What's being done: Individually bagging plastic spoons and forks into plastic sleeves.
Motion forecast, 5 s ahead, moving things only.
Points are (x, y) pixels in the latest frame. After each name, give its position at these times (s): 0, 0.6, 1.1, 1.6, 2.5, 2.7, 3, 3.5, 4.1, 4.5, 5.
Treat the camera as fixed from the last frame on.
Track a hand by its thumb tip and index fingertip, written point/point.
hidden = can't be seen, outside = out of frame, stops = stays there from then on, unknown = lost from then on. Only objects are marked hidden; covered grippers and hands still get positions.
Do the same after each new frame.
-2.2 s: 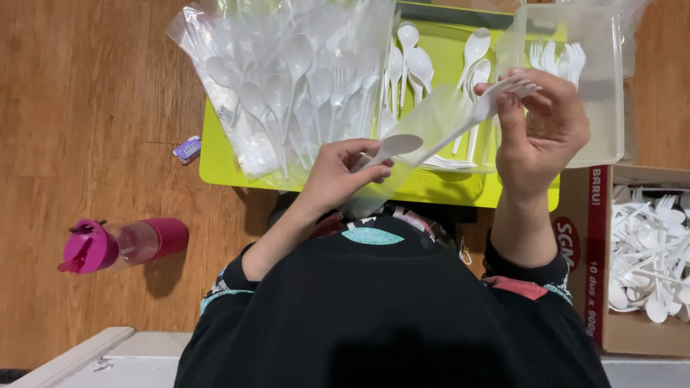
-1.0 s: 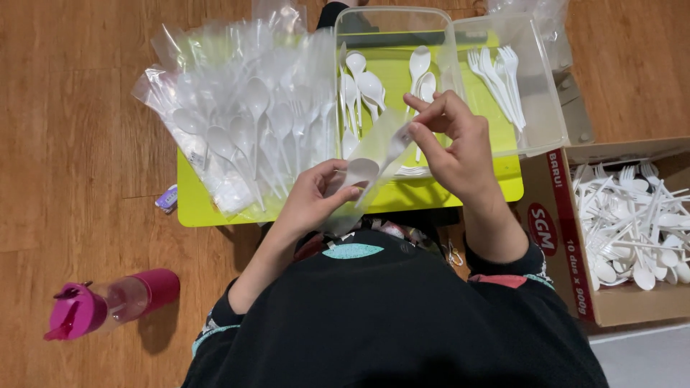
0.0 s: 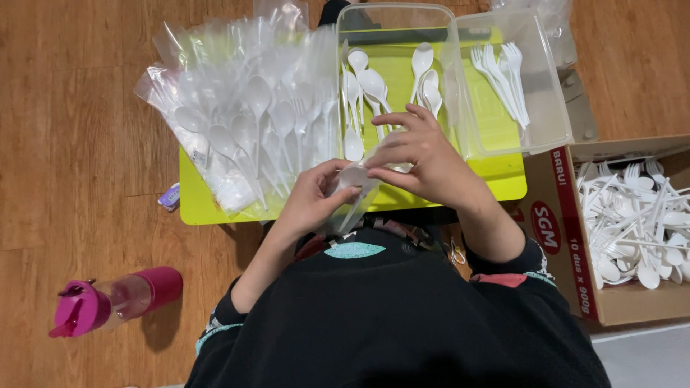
clear plastic sleeve: (361, 181) (360, 180) (378, 168) (374, 158) (360, 131) (351, 140) (353, 142) (361, 129) (271, 105) (307, 89) (306, 90)
white plastic spoon: (345, 185) (344, 189) (352, 191) (345, 186) (331, 171) (330, 172) (327, 172) (334, 168) (267, 109) (300, 80) (301, 87)
white plastic fork: (361, 196) (359, 198) (365, 200) (360, 197) (351, 183) (352, 179) (346, 180) (354, 178) (282, 102) hidden hidden
left hand: (360, 188)/(362, 169) (353, 188)/(362, 166) (362, 204)/(364, 184) (357, 191)/(365, 184) (344, 178)/(320, 191) (344, 178)/(349, 170) (343, 174)/(348, 166) (344, 171)/(341, 159) (281, 125)/(256, 90) (306, 100)/(275, 46) (313, 113)/(292, 84)
right hand: (364, 172)/(367, 172) (373, 166)/(373, 166) (388, 151)/(397, 149) (386, 166)/(380, 153) (391, 110)/(407, 62) (365, 145)/(427, 63) (348, 169)/(416, 96) (358, 162)/(399, 100) (390, 129)/(427, 84) (397, 128)/(436, 87) (401, 131)/(435, 93)

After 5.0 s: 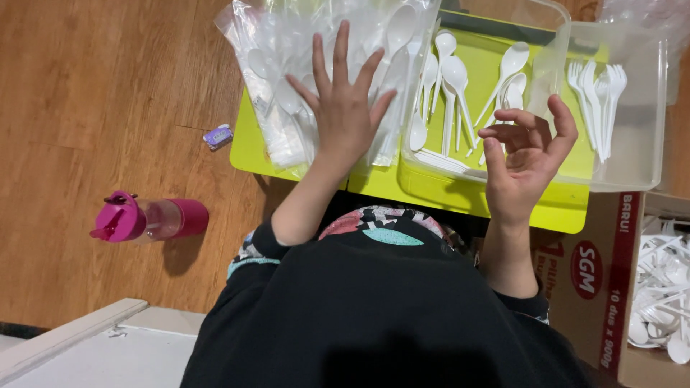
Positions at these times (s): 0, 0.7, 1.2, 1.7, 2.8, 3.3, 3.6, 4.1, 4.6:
clear plastic sleeve: hidden hidden hidden (268, 142) (333, 171) (390, 151) (425, 161) (438, 189) (429, 166)
left hand: (392, 91)/(384, 55) (229, 99)/(211, 99) (284, 158)/(279, 154) (270, 127)/(268, 130) (296, 114)/(319, 131) (273, 124)/(297, 114) (339, 139)/(295, 94) (435, 183)/(444, 160) (417, 167)/(420, 156)
right hand: (491, 134)/(548, 104) (498, 144)/(548, 122) (486, 150)/(527, 127) (471, 155)/(497, 136) (345, 210)/(349, 175) (464, 162)/(467, 163) (485, 156)/(519, 137) (468, 166)/(496, 145) (472, 164)/(503, 134)

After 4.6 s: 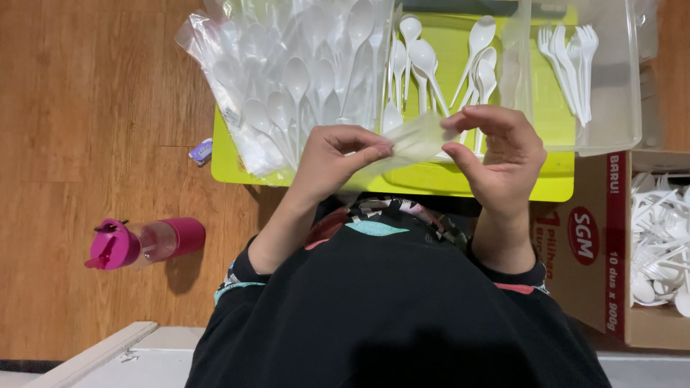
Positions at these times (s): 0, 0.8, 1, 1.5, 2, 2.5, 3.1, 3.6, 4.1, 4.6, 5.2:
clear plastic sleeve: (399, 151) (390, 149) (390, 151) (392, 155) (362, 146) (350, 140) (370, 150) (381, 157) (383, 158) stops
white plastic spoon: (433, 79) (433, 79) (433, 79) (433, 79) (433, 79) (430, 76) (547, 87) (520, 104) (415, 127) (382, 147) (376, 155)
left hand: (388, 153)/(390, 141) (394, 160)/(384, 145) (398, 169)/(384, 152) (389, 169)/(379, 151) (360, 145)/(363, 134) (347, 132)/(353, 127) (366, 144)/(374, 139) (378, 153)/(387, 146) (382, 152)/(393, 146) (388, 160)/(392, 138) (387, 165)/(386, 134)
right hand: (441, 143)/(467, 107) (437, 144)/(452, 115) (421, 151)/(438, 119) (427, 153)/(432, 153) (443, 85)/(437, 63) (424, 60)/(419, 39) (619, 44)/(616, 39) (581, 89)/(586, 80) (459, 95)/(464, 99) (420, 113)/(425, 113) (399, 143)/(404, 127)

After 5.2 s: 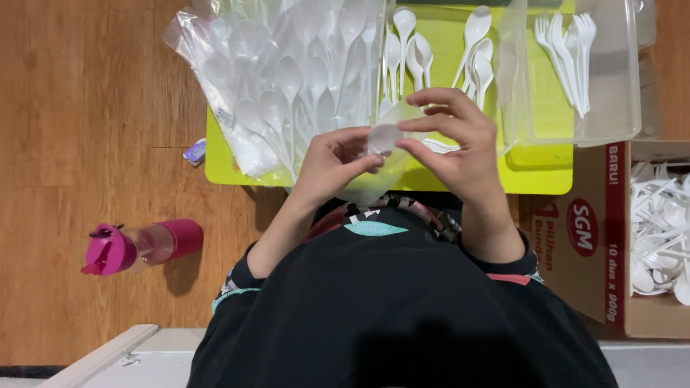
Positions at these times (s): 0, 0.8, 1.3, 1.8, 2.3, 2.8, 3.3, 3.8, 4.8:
clear plastic sleeve: (383, 160) (398, 144) (404, 142) (404, 146) (410, 153) (402, 149) (394, 152) (376, 157) (359, 88)
white plastic spoon: (372, 153) (372, 149) (376, 149) (379, 151) (382, 158) (379, 153) (377, 150) (362, 157) (348, 119)
white plastic fork: (563, 59) (563, 59) (581, 62) (605, 61) (616, 80) (448, 128) (390, 163) (366, 171) (358, 118)
left hand: (383, 163)/(382, 131) (386, 156)/(384, 131) (391, 157)/(388, 133) (392, 160)/(389, 135) (395, 165)/(394, 138) (392, 162)/(389, 135) (389, 158)/(385, 130) (378, 151)/(383, 130) (369, 143)/(344, 152)
right hand: (394, 141)/(399, 124) (576, 26)/(582, 21) (558, 57)/(569, 32) (579, 47)/outside (535, 76)/(676, 50) (465, 108)/(497, 83) (421, 133)/(441, 117) (396, 152)/(399, 149) (382, 144)/(398, 80)

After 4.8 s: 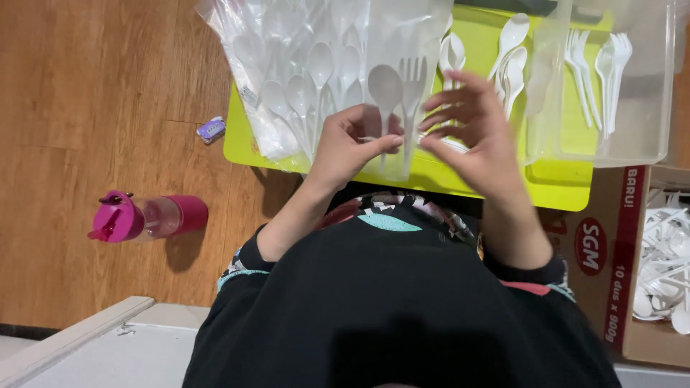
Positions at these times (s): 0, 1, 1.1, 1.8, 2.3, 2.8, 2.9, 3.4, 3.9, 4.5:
clear plastic sleeve: (401, 81) (357, 67) (364, 65) (370, 64) hidden hidden hidden hidden hidden hidden
white plastic spoon: (385, 111) (353, 56) (362, 58) (367, 59) hidden hidden hidden hidden hidden hidden
white plastic fork: (410, 110) (356, 67) (364, 69) hidden hidden hidden hidden hidden hidden hidden
clear plastic sleeve: hidden hidden hidden hidden hidden hidden hidden (251, 151) (286, 141) (311, 127)
left hand: (404, 138)/(376, 144) (364, 75)/(355, 52) (372, 77)/(361, 55) (379, 88)/(379, 66) (250, 130)/(246, 122) (265, 158)/(262, 154) (263, 159)/(259, 159) (270, 178)/(264, 181) (219, 106)/(229, 109) (218, 113)/(223, 120)
right hand: (417, 140)/(445, 77) (435, 139)/(456, 102) (441, 138)/(456, 107) (440, 145)/(447, 122) (360, 191)/(353, 185) (340, 192)/(332, 180) (340, 190)/(333, 180) (336, 194)/(322, 160) (326, 191)/(322, 195) (423, 165)/(419, 152)

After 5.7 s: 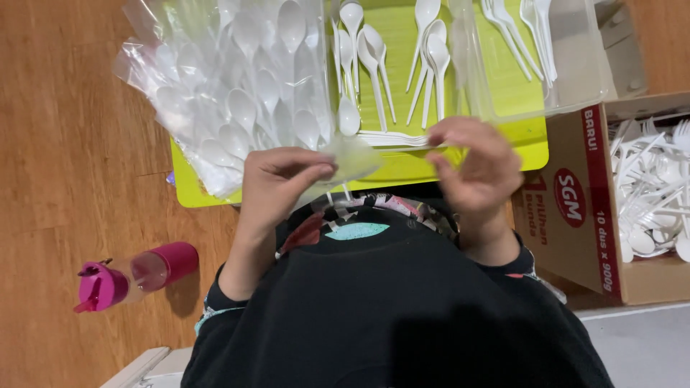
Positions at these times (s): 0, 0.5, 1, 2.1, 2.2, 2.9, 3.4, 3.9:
clear plastic sleeve: (340, 167) (310, 162) (309, 162) (330, 161) (332, 164) (328, 173) (348, 148) (335, 161)
white plastic spoon: (381, 65) (381, 65) (390, 57) (401, 108) (369, 123) (317, 160) (353, 133) (332, 148)
left hand: (336, 167)/(333, 158) (314, 157)/(300, 140) (315, 167)/(302, 147) (332, 165)/(330, 149) (337, 165)/(334, 144) (340, 164)/(338, 140) (333, 182)/(326, 135) (328, 158)/(328, 137)
right hand: (428, 156)/(447, 140) (406, 58)/(404, 47) (368, 43)/(388, 26) (438, 87)/(440, 90) (396, 97)/(410, 100) (342, 122)/(347, 125) (394, 85)/(396, 87) (361, 108)/(360, 106)

